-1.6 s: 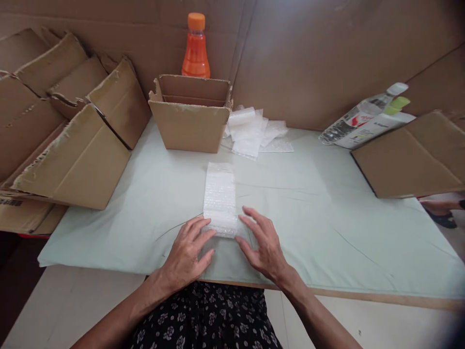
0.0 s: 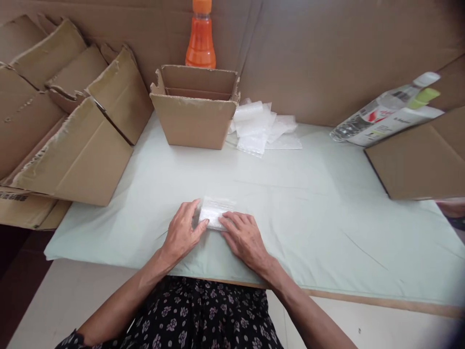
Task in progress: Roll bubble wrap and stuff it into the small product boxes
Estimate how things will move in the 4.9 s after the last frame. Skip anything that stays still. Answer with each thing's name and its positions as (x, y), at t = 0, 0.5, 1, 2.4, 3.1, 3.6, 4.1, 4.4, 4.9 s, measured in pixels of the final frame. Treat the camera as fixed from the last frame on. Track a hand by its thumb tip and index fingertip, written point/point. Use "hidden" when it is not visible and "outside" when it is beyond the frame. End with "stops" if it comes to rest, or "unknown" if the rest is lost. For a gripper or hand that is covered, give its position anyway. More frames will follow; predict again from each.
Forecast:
bubble wrap strip: (214, 214) (226, 224) (262, 207) (192, 177) (192, 177) hidden hidden hidden hidden
cardboard box of red snack packets: (195, 109) (195, 109) (205, 110) (200, 165) (254, 191) (371, 216) outside (429, 220) (429, 220)
left hand: (204, 218)/(201, 201) (212, 211)/(210, 185) (184, 120)/(190, 122) (152, 196)/(144, 178) (205, 203)/(201, 193) (270, 228)/(270, 200) (265, 235)/(271, 229) (265, 243)/(274, 238) (114, 160)/(108, 139)
right hand: (225, 229)/(219, 220) (231, 225)/(225, 221) (270, 211)/(266, 207) (238, 186)/(241, 172) unknown

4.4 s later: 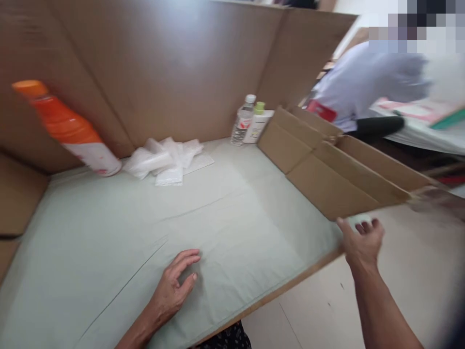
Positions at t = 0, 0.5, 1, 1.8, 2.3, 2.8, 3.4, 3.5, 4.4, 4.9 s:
cardboard box of red snack packets: outside outside outside (77, 197) (73, 170) (64, 173) stops
bubble wrap strip: hidden (130, 164) (130, 164) (130, 164) (128, 161) (67, 233) (46, 307) (64, 299) (62, 318) (42, 287)
left hand: (194, 272)/(203, 260) outside outside (63, 239)/(55, 232) (75, 213)/(49, 199) (105, 259)/(92, 240) (97, 279)/(104, 278) (97, 284)/(102, 283) (83, 348)/(103, 331) (75, 275)/(105, 271)

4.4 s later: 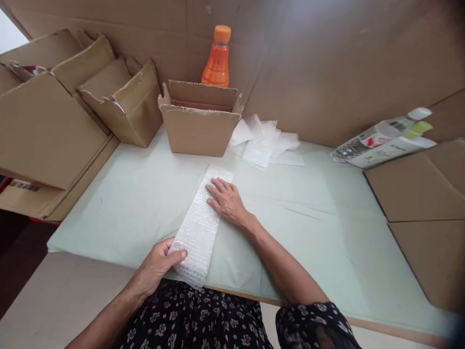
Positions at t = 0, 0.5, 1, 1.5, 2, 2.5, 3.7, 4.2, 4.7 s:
cardboard box of red snack packets: (201, 120) (201, 120) (201, 120) (201, 120) (201, 120) (201, 120) (206, 123) (211, 186) (200, 187)
bubble wrap strip: (201, 226) (213, 201) (215, 200) (216, 199) (221, 207) (224, 208) (246, 202) (291, 177) (174, 198)
left hand: (190, 250)/(191, 246) (192, 200)/(202, 209) (189, 224)/(192, 210) (191, 223)/(202, 217) (205, 215)/(208, 207) (206, 210)/(209, 202) (195, 128)/(201, 130) (167, 209)/(185, 202) (155, 206)/(168, 206)
right hand: (210, 199)/(207, 186) (236, 223)/(229, 213) (214, 230)/(214, 227) (214, 230)/(212, 227) (219, 233)/(216, 222) (223, 228)/(220, 216) (246, 214)/(244, 209) (295, 198)/(299, 188) (210, 199)/(213, 210)

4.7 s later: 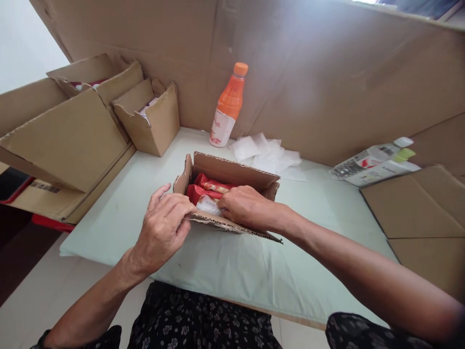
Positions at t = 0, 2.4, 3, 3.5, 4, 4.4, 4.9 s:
cardboard box of red snack packets: (227, 197) (387, 205) (397, 204) (398, 201) (399, 197) stops
cardboard box of tissue packs: (149, 116) (149, 116) (149, 116) (149, 116) (160, 114) (168, 143) (164, 194)
left hand: (182, 213)/(195, 213) (267, 233)/(269, 228) (266, 232)/(270, 229) (265, 233)/(274, 229) (184, 137)/(182, 114) (159, 152)/(166, 134) (162, 220)/(149, 211)
right hand: (226, 209)/(230, 219) (384, 221)/(447, 231) (423, 223)/outside unknown

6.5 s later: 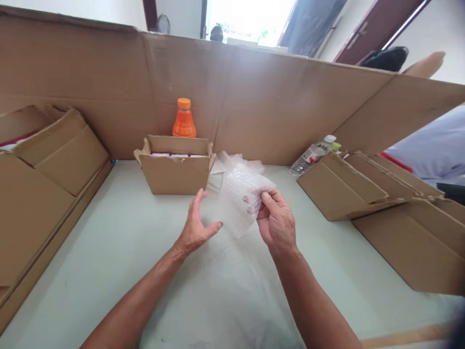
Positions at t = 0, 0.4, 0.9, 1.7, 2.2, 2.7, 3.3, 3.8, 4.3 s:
cardboard box of tissue packs: (177, 166) (177, 166) (177, 166) (177, 166) (177, 166) (177, 166) (194, 175) (163, 226) (310, 251)
bubble wrap strip: (243, 199) (211, 240) (209, 234) (196, 176) (181, 153) (176, 151) (195, 170) (170, 223) (309, 241)
left hand: (216, 220)/(203, 192) (184, 232)/(185, 218) (188, 244)/(195, 245) (165, 188)/(154, 166) (155, 151)/(160, 146) unknown
right hand: (263, 190)/(262, 190) (255, 242)/(255, 238) (218, 247)/(210, 238) (233, 187)/(227, 171) (207, 153)/(205, 154) (188, 149)/(201, 156) (218, 190)/(220, 185) (214, 263)/(217, 206) (348, 299)/(361, 282)

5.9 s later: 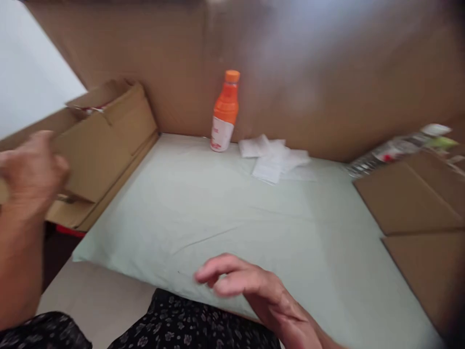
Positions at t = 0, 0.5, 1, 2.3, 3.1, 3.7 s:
cardboard box with white carton: hidden (148, 195) (158, 196) (215, 145) stops
bubble wrap strip: (253, 146) (253, 146) (253, 146) (265, 142) (239, 236) (209, 262)

